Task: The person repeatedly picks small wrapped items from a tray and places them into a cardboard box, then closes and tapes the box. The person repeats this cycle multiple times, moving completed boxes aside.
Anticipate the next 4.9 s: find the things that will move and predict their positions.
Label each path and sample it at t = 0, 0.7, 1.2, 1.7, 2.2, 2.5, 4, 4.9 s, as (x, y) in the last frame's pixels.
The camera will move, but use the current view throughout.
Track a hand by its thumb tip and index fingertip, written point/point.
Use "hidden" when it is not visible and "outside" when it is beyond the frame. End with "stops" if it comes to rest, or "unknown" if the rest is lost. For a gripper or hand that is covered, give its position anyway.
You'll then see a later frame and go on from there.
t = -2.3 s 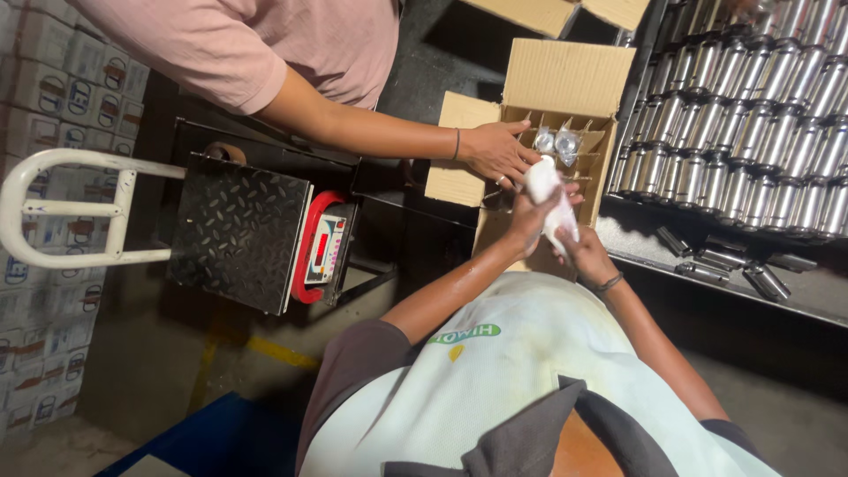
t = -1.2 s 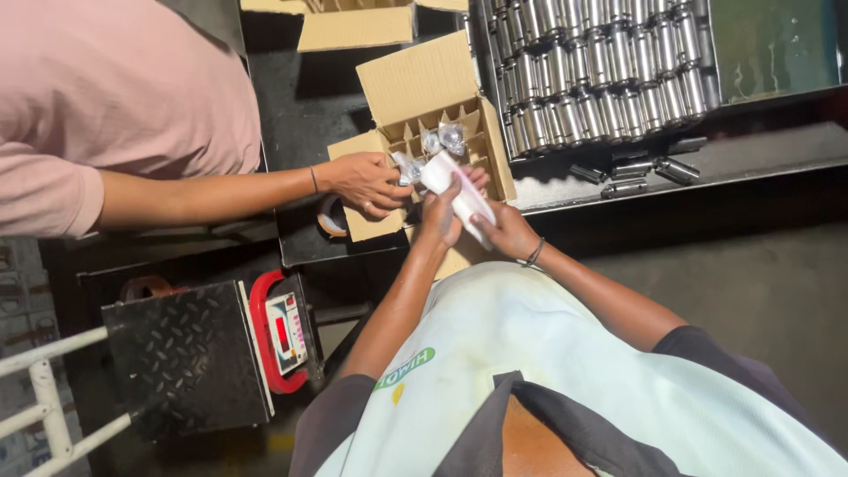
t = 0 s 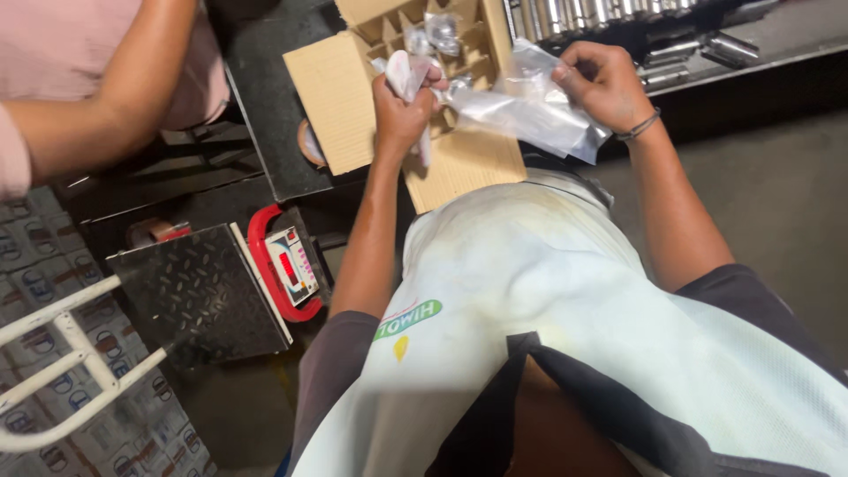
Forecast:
bundle of plastic bags: (408, 93) (436, 124) (494, 122) (482, 145) (414, 116) (475, 96) (394, 155) (427, 109)
clear plastic bag: (543, 106) (520, 134) (534, 146) (547, 157) (535, 114) (509, 103) (421, 124) hidden
clear plastic bag: hidden hidden hidden hidden hidden hidden (438, 166) (486, 114)
left hand: (442, 87)/(434, 67) (469, 113)/(465, 109) (506, 135)/(510, 123) (525, 124)/(525, 128) (449, 98)/(437, 84) (504, 104)/(495, 89) (410, 129)/(398, 115) (455, 112)/(444, 99)
right hand: (549, 72)/(555, 79) (490, 148)/(494, 159) (502, 142)/(484, 148) (525, 149)/(504, 161) (535, 91)/(542, 97) (502, 117)/(509, 88) (440, 136)/(430, 101) (515, 111)/(519, 105)

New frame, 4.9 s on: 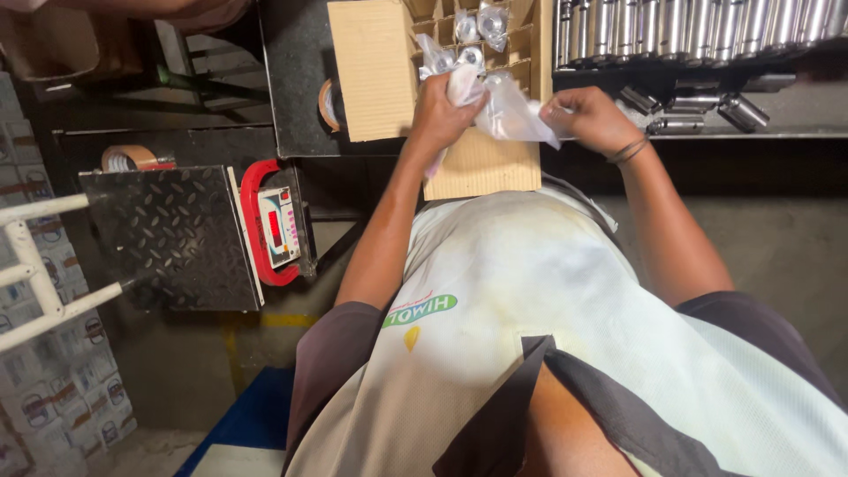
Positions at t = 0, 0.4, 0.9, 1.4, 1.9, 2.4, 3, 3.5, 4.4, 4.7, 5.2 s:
bundle of plastic bags: (457, 95) (441, 92) (482, 75) (497, 102) (398, 147) (395, 154) (410, 154) (443, 118) (474, 74) (490, 103) (391, 108)
clear plastic bag: (514, 114) (475, 96) (511, 76) (476, 36) (436, 104) (427, 107) (427, 106) hidden hidden hidden hidden
shiny steel cylinder: hidden hidden hidden (515, 68) (439, 105) (427, 107) (427, 106) hidden hidden hidden hidden
clear plastic bag: hidden hidden hidden hidden hidden hidden hidden (526, 85) (515, 65) (517, 98) (492, 107)
shiny steel cylinder: hidden hidden hidden hidden hidden hidden hidden hidden (592, 69) (519, 96) (495, 113)
left hand: (485, 104)/(476, 89) (464, 91)/(461, 74) (488, 90)/(485, 67) (497, 117)/(507, 80) (404, 104)/(411, 110) (405, 120)/(405, 129) (405, 124)/(416, 114) (440, 71)/(458, 89) (494, 81)/(482, 68) (515, 97)/(527, 94) (444, 126)/(423, 76)
right hand: (543, 116)/(547, 113) (565, 58)/(598, 24) (576, 40)/(617, 31) (530, 85)/(532, 90) (455, 109)/(443, 102) (433, 106)/(427, 89) (416, 93)/(422, 79) (554, 59)/(556, 72) (619, 65)/(598, 83) (529, 92)/(523, 81) (508, 103)/(489, 95)

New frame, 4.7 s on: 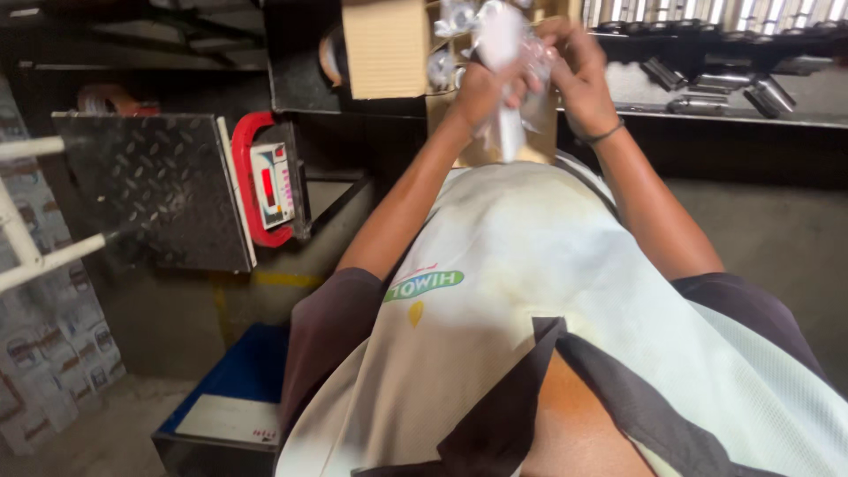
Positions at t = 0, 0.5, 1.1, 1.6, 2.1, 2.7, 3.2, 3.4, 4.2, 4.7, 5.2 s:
bundle of plastic bags: (502, 66) (394, 64) (393, 55) (370, 53) (390, 87) (462, 55) (467, 34) (475, 34) (440, 110) (487, 68) (533, 38)
clear plastic bag: (533, 64) (503, 71) (503, 74) (468, 76) (447, 57) hidden hidden hidden hidden hidden hidden
shiny steel cylinder: (535, 61) (507, 78) (504, 77) (468, 75) (441, 44) hidden hidden hidden hidden hidden hidden
clear plastic bag: hidden hidden hidden hidden hidden (527, 71) (509, 33) (513, 20) (484, 74) hidden hidden
shiny steel cylinder: hidden hidden hidden hidden hidden hidden hidden (592, 38) (485, 72) hidden hidden
clear plastic bag: hidden hidden hidden hidden hidden hidden hidden hidden hidden (552, 51) (566, 97)
left hand: (530, 62)/(543, 59) (450, 89)/(431, 31) (446, 83)/(429, 27) (433, 77)/(432, 38) (418, 47)/(415, 27) (495, 47)/(488, 41) (491, 42)/(477, 42) (503, 35)/(494, 27) (447, 81)/(458, 79) (510, 43)/(518, 37) (549, 63)/(544, 44)
right hand: (547, 58)/(541, 45) (522, 68)/(501, 58) (520, 81)/(499, 67) (485, 87)/(471, 68) (437, 80)/(450, 54) (528, 52)/(540, 43) unknown

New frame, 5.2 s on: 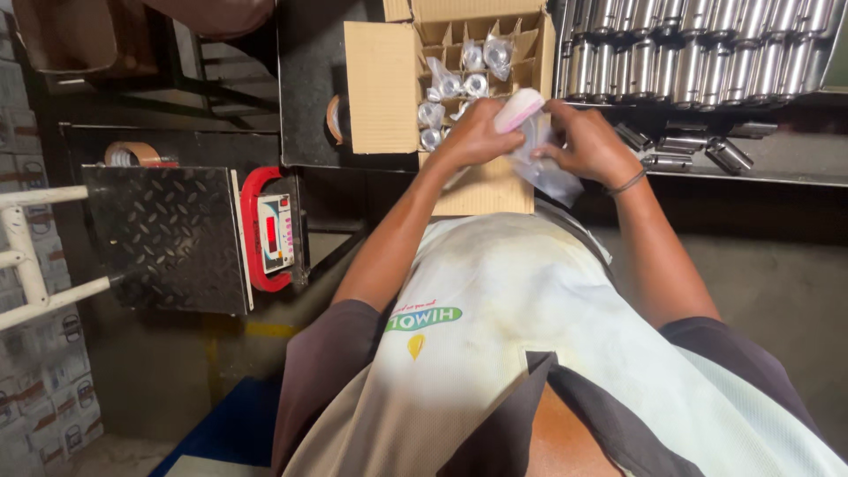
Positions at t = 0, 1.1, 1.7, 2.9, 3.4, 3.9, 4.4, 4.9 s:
bundle of plastic bags: (514, 113) (545, 134) (416, 180) (458, 107) (473, 109) (446, 161) (461, 145) (514, 141)
clear plastic bag: (545, 162) (497, 113) (444, 117) hidden hidden hidden hidden hidden
shiny steel cylinder: hidden (495, 110) (444, 117) hidden hidden hidden hidden hidden
clear plastic bag: hidden hidden hidden (488, 108) (506, 101) (500, 141) hidden hidden
shiny steel cylinder: hidden hidden hidden hidden (543, 122) (500, 141) hidden hidden
clear plastic bag: hidden hidden hidden hidden hidden hidden (494, 134) (554, 138)
left hand: (528, 134)/(523, 117) (528, 137)/(531, 121) (417, 150)/(422, 148) (484, 116)/(477, 111) (501, 113)/(498, 108) (461, 128)/(461, 136) (464, 125)/(480, 120) (537, 127)/(536, 129)
right hand: (530, 152)/(535, 109) (543, 129)/(537, 108) (456, 119)/(454, 97) (609, 83)/(624, 54) (582, 108)/(575, 110) (514, 152)/(523, 128) (502, 129)/(518, 117) (552, 142)/(562, 107)

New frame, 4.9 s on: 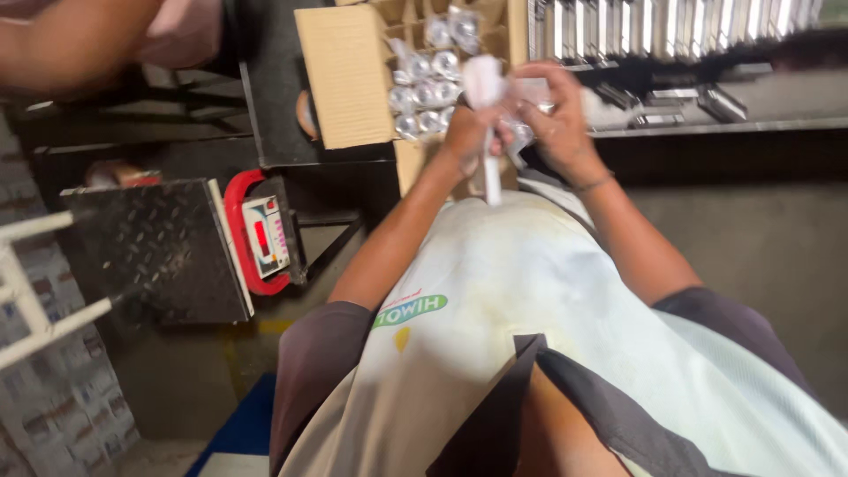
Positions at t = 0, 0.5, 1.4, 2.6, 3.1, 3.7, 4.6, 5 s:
bundle of plastic bags: (486, 117) (477, 79) (415, 154) (455, 86) (487, 88) (511, 118) (389, 149) (453, 75)
clear plastic bag: (526, 109) (506, 51) (477, 56) hidden hidden hidden hidden hidden
shiny steel cylinder: hidden (590, 67) (479, 53) hidden hidden hidden hidden hidden
clear plastic bag: hidden hidden hidden (490, 83) (519, 73) (486, 82) hidden hidden
clear plastic bag: hidden hidden hidden hidden hidden hidden (422, 140) (500, 101)
left hand: (508, 99)/(507, 101) (494, 88)/(490, 73) (424, 116)/(426, 120) (473, 101)/(459, 94) (491, 102)/(481, 90) (507, 126)/(512, 101) (394, 123)/(399, 109) (470, 90)/(463, 88)
right hand: (523, 113)/(531, 76) (606, 66)/(588, 73) (480, 65)/(480, 38) (613, 61)/(629, 34) (679, 35)/(710, 37) (534, 76)/(528, 76) (405, 100)/(413, 88) (527, 80)/(531, 71)

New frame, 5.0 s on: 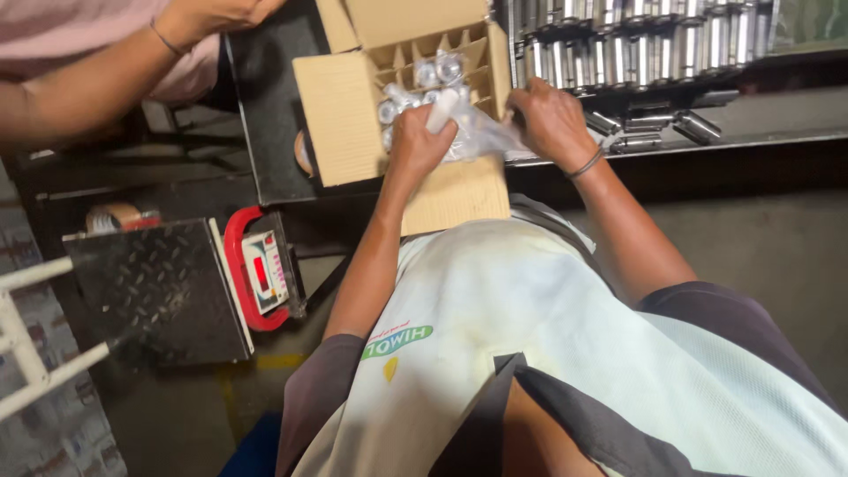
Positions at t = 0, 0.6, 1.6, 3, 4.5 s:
bundle of plastic bags: (440, 113) (420, 113) (392, 187) (428, 124) (415, 173)
clear plastic bag: (485, 134) (443, 104) (404, 78) hidden hidden
shiny steel cylinder: hidden (542, 30) (405, 76) hidden hidden
left hand: (457, 125)/(450, 124) (438, 107)/(432, 105) (397, 164)/(403, 156) (445, 121)/(440, 123) (393, 149)/(402, 135)
right hand: (509, 115)/(512, 106) (558, 51)/(559, 77) (405, 113)/(418, 92) unknown

